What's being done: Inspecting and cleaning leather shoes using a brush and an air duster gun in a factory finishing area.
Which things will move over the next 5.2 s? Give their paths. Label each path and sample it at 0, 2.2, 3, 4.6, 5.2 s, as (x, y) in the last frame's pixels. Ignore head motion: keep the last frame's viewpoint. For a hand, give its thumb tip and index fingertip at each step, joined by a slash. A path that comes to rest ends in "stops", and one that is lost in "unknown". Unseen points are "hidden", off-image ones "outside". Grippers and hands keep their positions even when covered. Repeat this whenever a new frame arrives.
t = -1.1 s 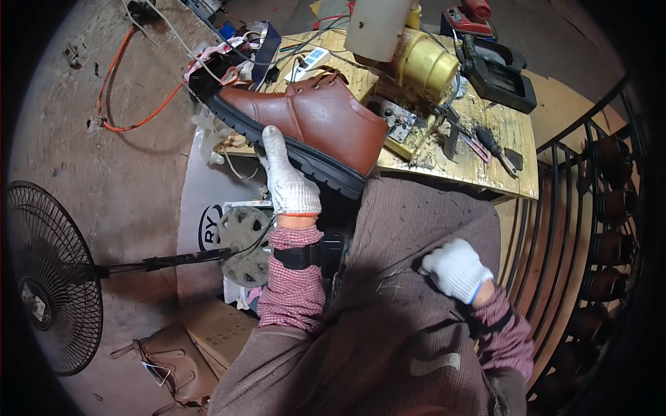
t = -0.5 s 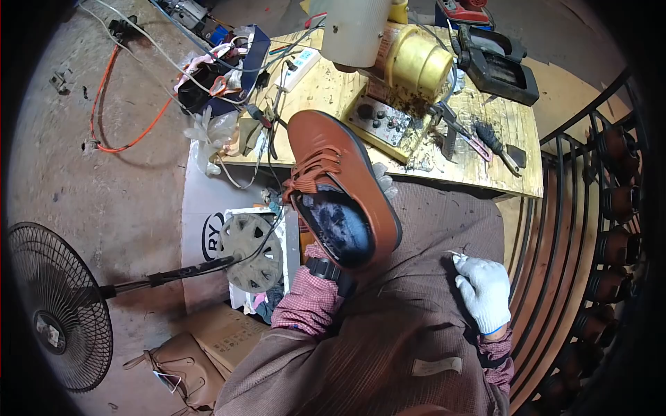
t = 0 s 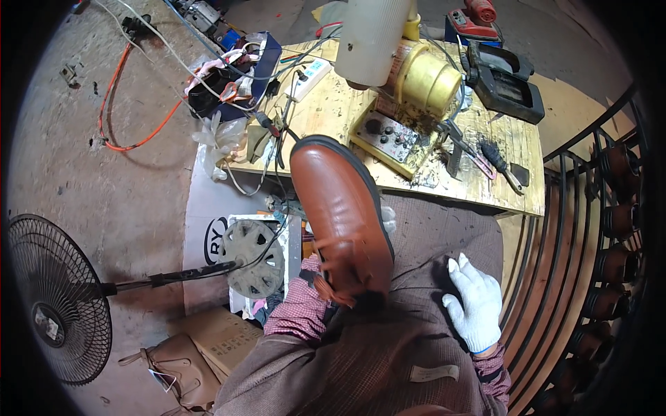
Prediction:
brown leather shoe: hidden hidden (368, 185) (319, 87) (342, 136)
left hand: (341, 215)/(365, 210) (532, 346)/(546, 317) (341, 190)/(376, 178) (316, 81)/(274, 100) (327, 149)/(302, 151)

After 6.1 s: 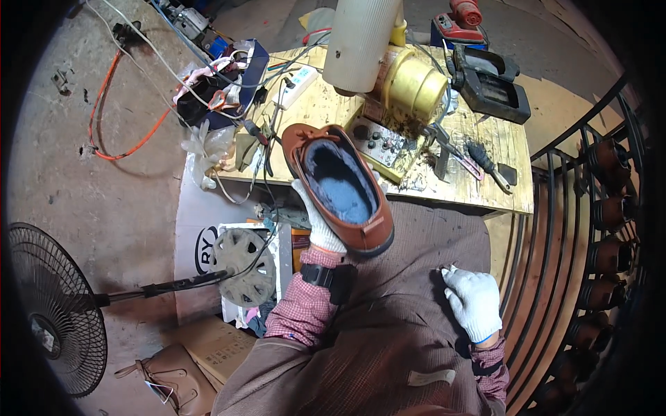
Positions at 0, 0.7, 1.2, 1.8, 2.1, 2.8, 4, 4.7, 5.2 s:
brown leather shoe: (338, 187) (309, 177) (337, 224) (341, 220) (341, 222) (345, 229) hidden (379, 252) hidden
air duster gun with blue hose: (442, 146) (442, 146) (442, 146) (442, 146) (442, 146) (442, 146) (439, 144) (482, 238) (460, 268)
left hand: (313, 187)/(335, 167) (289, 168)/(317, 155) (331, 189)/(364, 184) (330, 179)/(367, 175) (333, 201)/(372, 201) (312, 220)/(355, 218) unknown
right hand: (447, 294)/(447, 277) (446, 292)/(446, 273) (388, 241)/(391, 206) (449, 261)/(454, 234) (396, 260)/(396, 212) (458, 288)/(463, 263) (430, 157)/(427, 152) (447, 252)/(447, 224) (432, 273)/(443, 264)

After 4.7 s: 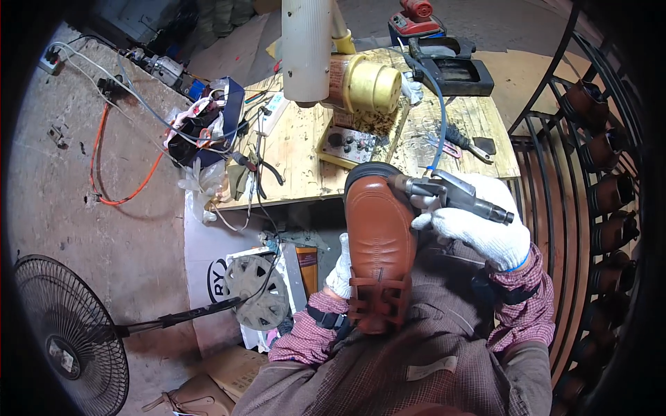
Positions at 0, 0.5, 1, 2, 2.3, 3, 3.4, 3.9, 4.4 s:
brown leather shoe: (380, 248) hidden hidden (313, 220) (320, 239) hidden hidden hidden hidden
air duster gun with blue hose: (453, 194) (446, 234) (420, 276) (433, 193) (414, 144) (406, 145) stops
right hand: (428, 219)/(425, 197) (426, 249)/(434, 237) (411, 290)/(418, 277) (423, 209)/(424, 192) (414, 164)/(412, 148) unknown

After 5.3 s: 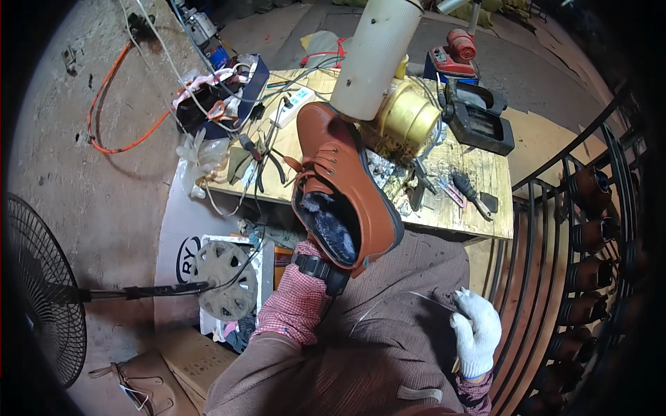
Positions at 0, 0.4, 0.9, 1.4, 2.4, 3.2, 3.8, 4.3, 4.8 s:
brown leather shoe: (343, 187) (314, 207) (342, 179) (311, 113) (298, 180) (334, 239) (373, 251) hidden hidden
left hand: (305, 196)/(326, 184) (289, 222)/(318, 194) (301, 170)/(307, 162) (299, 92)/(260, 106) (255, 178)/(273, 167) (336, 241)/(356, 237) (322, 249)/(360, 233) (454, 275)/(472, 267) (458, 274)/(470, 265)
right hand: (454, 316)/(461, 299) (449, 306)/(454, 296) (445, 302)/(455, 280) (444, 287)/(463, 254) (433, 302)/(432, 285) (434, 310)/(438, 285) (399, 334)/(411, 316) unknown

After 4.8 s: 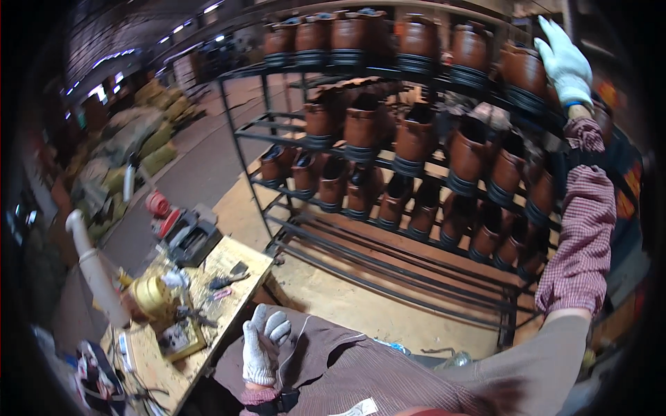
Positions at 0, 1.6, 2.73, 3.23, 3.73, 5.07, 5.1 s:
brown leather shoe: (526, 75) (136, 359) (120, 350) (119, 355) (189, 397) (350, 205) (393, 170)
left hand: (239, 326)/(259, 309) (189, 396)/(190, 377) (121, 360)/(126, 386) (118, 364)/(127, 389) (230, 407)/(210, 414) (222, 359)/(242, 325) (222, 356)/(242, 324)
right hand: (529, 43)/(534, 25) (289, 333)/(278, 321) (290, 339)/(279, 331) (264, 352)/(249, 344) (280, 354)/(265, 346) (399, 168)/(371, 171) (454, 154)/(430, 142)

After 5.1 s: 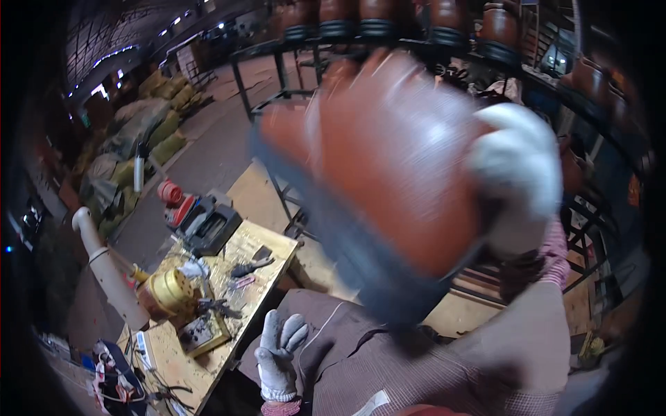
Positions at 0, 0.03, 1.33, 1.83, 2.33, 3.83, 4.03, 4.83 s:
brown leather shoe: (380, 182) (437, 145) hidden hidden hidden hidden hidden hidden
brown leather shoe: (499, 33) (499, 33) (250, 292) (212, 361) hidden (199, 376) hidden hidden
left hand: (255, 353)/(272, 312) (254, 349)/(272, 311) (240, 349)/(269, 316) (213, 380)/(217, 359) unknown
right hand: (487, 141)/(452, 142) (532, 132)/(508, 117) (335, 345)/(317, 326) (304, 344)/(281, 327) (310, 342)/(290, 329) (226, 348)/(207, 349) (292, 346)/(285, 353) (308, 303)/(296, 296)

